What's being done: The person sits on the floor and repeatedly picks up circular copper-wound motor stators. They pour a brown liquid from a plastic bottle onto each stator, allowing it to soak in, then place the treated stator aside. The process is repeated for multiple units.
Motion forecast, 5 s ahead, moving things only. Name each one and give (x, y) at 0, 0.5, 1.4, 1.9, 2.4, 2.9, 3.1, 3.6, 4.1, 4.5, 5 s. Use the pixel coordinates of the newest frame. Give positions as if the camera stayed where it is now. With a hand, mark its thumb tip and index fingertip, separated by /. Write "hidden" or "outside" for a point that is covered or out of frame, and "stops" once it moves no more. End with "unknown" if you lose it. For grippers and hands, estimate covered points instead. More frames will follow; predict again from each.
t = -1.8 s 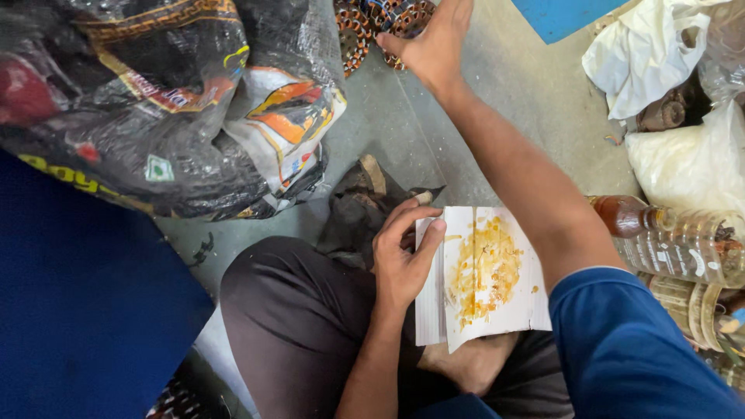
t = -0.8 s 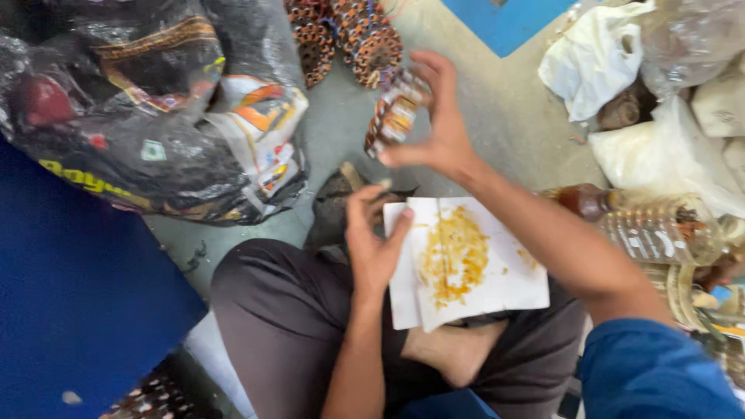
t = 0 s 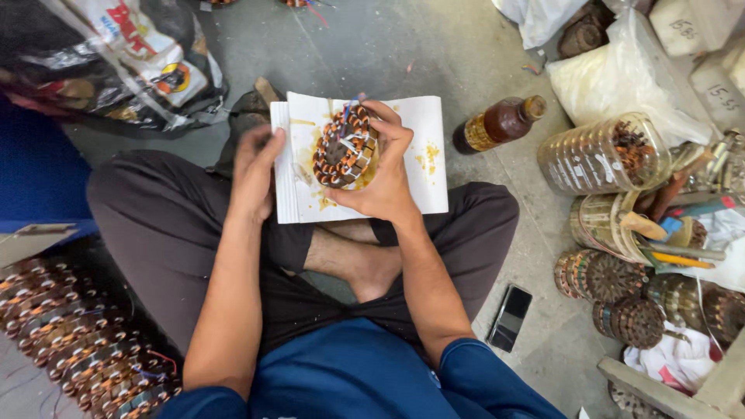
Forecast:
copper-wound motor stator: (345, 147) (353, 165) (343, 157) (338, 146) (348, 151) (353, 156) (354, 159) (351, 157) (348, 156) stops
plastic bottle of brown liquid: (501, 123) (501, 123) (501, 123) (501, 123) (501, 123) (501, 123) (501, 123) (501, 115) (434, 166) (417, 166) (414, 166)
stained white cardboard sheet: (359, 157) (356, 155) (357, 159) (352, 148) (366, 152) (361, 157) (362, 160) (354, 160) (348, 158) stops
left hand: (279, 131)/(278, 122) (299, 141)/(304, 127) (310, 147)/(282, 114) (324, 158)/(304, 144) (317, 143)/(317, 127) (316, 135)/(316, 142) (311, 134)/(309, 157) (308, 143)/(301, 162) stops
right hand: (317, 184)/(373, 120) (335, 202)/(383, 138) (337, 167)/(372, 107) (342, 136)/(372, 63) (279, 155)/(266, 88) (402, 181)/(440, 145) (482, 166)/(535, 156) (462, 114)/(507, 114) (447, 186)/(459, 140) (444, 180)/(445, 142) (437, 182)/(440, 143)

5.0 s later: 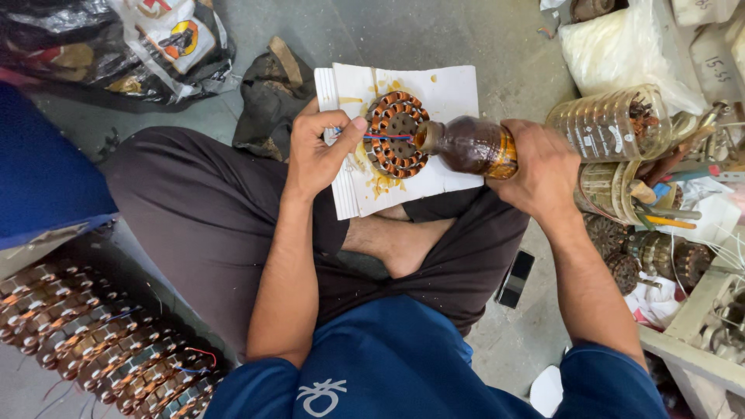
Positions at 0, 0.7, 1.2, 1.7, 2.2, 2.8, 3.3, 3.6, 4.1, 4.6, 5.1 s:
plastic bottle of brown liquid: (470, 147) (489, 148) (502, 157) (503, 148) (488, 136) (453, 127) (432, 118) (414, 122) (395, 131) (387, 135) (392, 151)
left hand: (363, 122)/(354, 139) (363, 120)/(351, 139) (362, 122)/(350, 142) (361, 124)/(350, 143) (363, 125)/(352, 140) (359, 126)/(352, 135) (362, 136)/(348, 143) (367, 143)/(352, 147) (372, 153)/(359, 152) (373, 156)/(363, 154) (369, 141)/(357, 142)
right hand: (491, 163)/(504, 122) (507, 169)/(516, 124) (509, 176)/(523, 133) (513, 161)/(525, 118) (508, 152)/(520, 106) (496, 142)/(511, 94) (491, 134)/(501, 83) (485, 133)/(491, 83) (486, 139)/(484, 87) (490, 140)/(483, 91) (495, 154)/(494, 104)

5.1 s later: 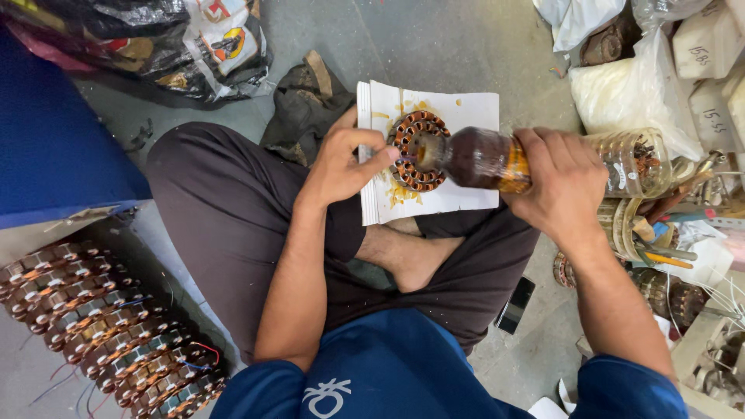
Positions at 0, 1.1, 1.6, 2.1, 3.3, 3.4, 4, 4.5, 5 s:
plastic bottle of brown liquid: (480, 159) (483, 183) (501, 175) (505, 173) (508, 178) (506, 178) (512, 156) (506, 139) (494, 127)
left hand: (396, 155)/(383, 155) (388, 133)/(377, 138) (390, 131)/(378, 135) (390, 132)/(378, 138) (388, 131)/(375, 137) stops
right hand: (512, 179)/(518, 132) (524, 200)/(527, 157) (526, 195)/(536, 154) (525, 193)/(543, 152) (537, 197)/(546, 156) (535, 193)/(544, 152) (535, 175)/(549, 139) (530, 159)/(544, 124) (522, 146)/(532, 112)

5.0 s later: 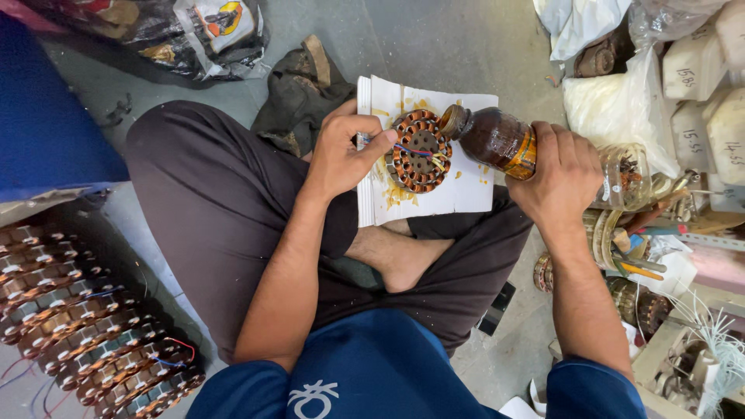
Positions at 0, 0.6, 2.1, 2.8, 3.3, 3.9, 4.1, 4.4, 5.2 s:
copper-wound motor stator: (419, 150) (415, 150) (411, 142) (415, 144) (418, 144) (425, 150) (427, 152) (431, 153) (452, 165)
plastic bottle of brown liquid: (497, 140) (489, 130) (462, 156) (470, 182) (474, 194) (487, 205) (494, 204) (502, 198) (537, 146)
stained white cardboard sheet: (426, 151) (428, 150) (427, 144) (429, 147) (428, 147) (431, 150) (431, 150) (433, 152) (439, 164)
left hand: (395, 136)/(378, 139) (398, 146)/(383, 147) (398, 175)/(387, 166) (399, 131)/(382, 139) (397, 131)/(383, 138) (398, 130)/(385, 138) (395, 133)/(381, 140) stops
right hand: (522, 161)/(536, 130) (515, 155)/(529, 117) (497, 171)/(501, 130) (496, 202)/(506, 160) (500, 213)/(511, 171) (508, 224)/(522, 188) (512, 224)/(529, 188) (520, 224)/(536, 184) (508, 175)/(555, 147)

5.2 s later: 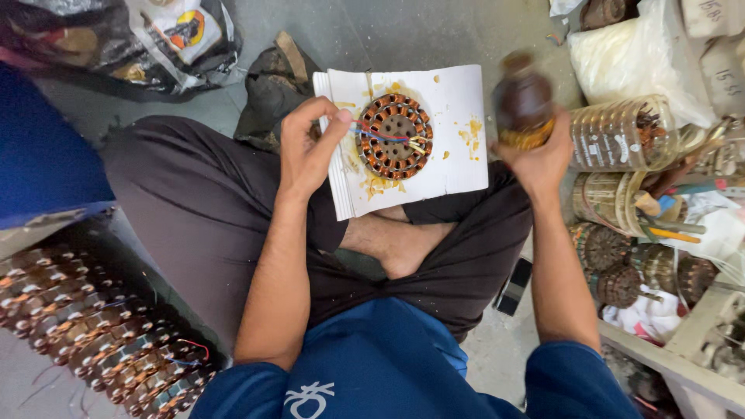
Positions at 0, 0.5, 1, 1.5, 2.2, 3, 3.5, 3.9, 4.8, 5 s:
copper-wound motor stator: (393, 136) (389, 140) (392, 137) (384, 129) outside outside stops
copper-wound motor stator: hidden hidden hidden hidden outside outside outside outside (405, 140) (403, 144)
plastic bottle of brown liquid: (523, 105) (541, 101) stops
stained white cardboard sheet: (403, 139) (406, 142) (401, 136) (388, 127) (370, 108) (350, 106) (354, 110) (380, 120) (406, 142) (406, 144)
left hand: (347, 113)/(336, 124) (310, 94)/(341, 100) (302, 80)/(348, 89) (321, 102)/(339, 81) (316, 72)/(305, 26) (323, 59)/(310, 32) (329, 79)/(303, 25) (333, 79)/(302, 30) (336, 106)/(352, 110) (350, 116)/(356, 112)
right hand: (495, 141)/(541, 103) (501, 107)/(535, 90) (424, 181)/(472, 106) (373, 170)/(359, 64) outside outside outside outside (391, 190)/(449, 106) (391, 191)/(434, 105)

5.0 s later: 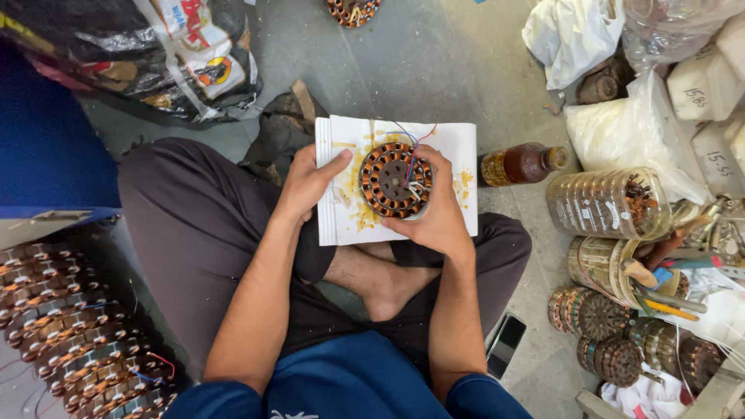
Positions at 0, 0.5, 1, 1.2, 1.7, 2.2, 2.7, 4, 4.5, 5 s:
copper-wound motor stator: (395, 180) (385, 174) (392, 163) (390, 174) (391, 182) (385, 180) (387, 173) stops
plastic bottle of brown liquid: (520, 164) (520, 164) (520, 164) (520, 164) (520, 164) (541, 160) (462, 184) (460, 180) (462, 186) (461, 197)
left hand: (348, 152)/(354, 149) (347, 150)/(356, 145) (366, 188)/(354, 156) (373, 185)/(350, 179) (370, 178)/(356, 185) (357, 164)/(348, 181) (361, 161)/(351, 173) stops
right hand: (380, 222)/(422, 147) (366, 215)/(407, 130) (372, 185)/(367, 153) (341, 206)/(324, 172) (507, 195)/(553, 187) (498, 156)/(552, 151) (481, 201)/(493, 161) (481, 193)/(490, 156) (484, 206)/(491, 165) (489, 213)/(493, 172)

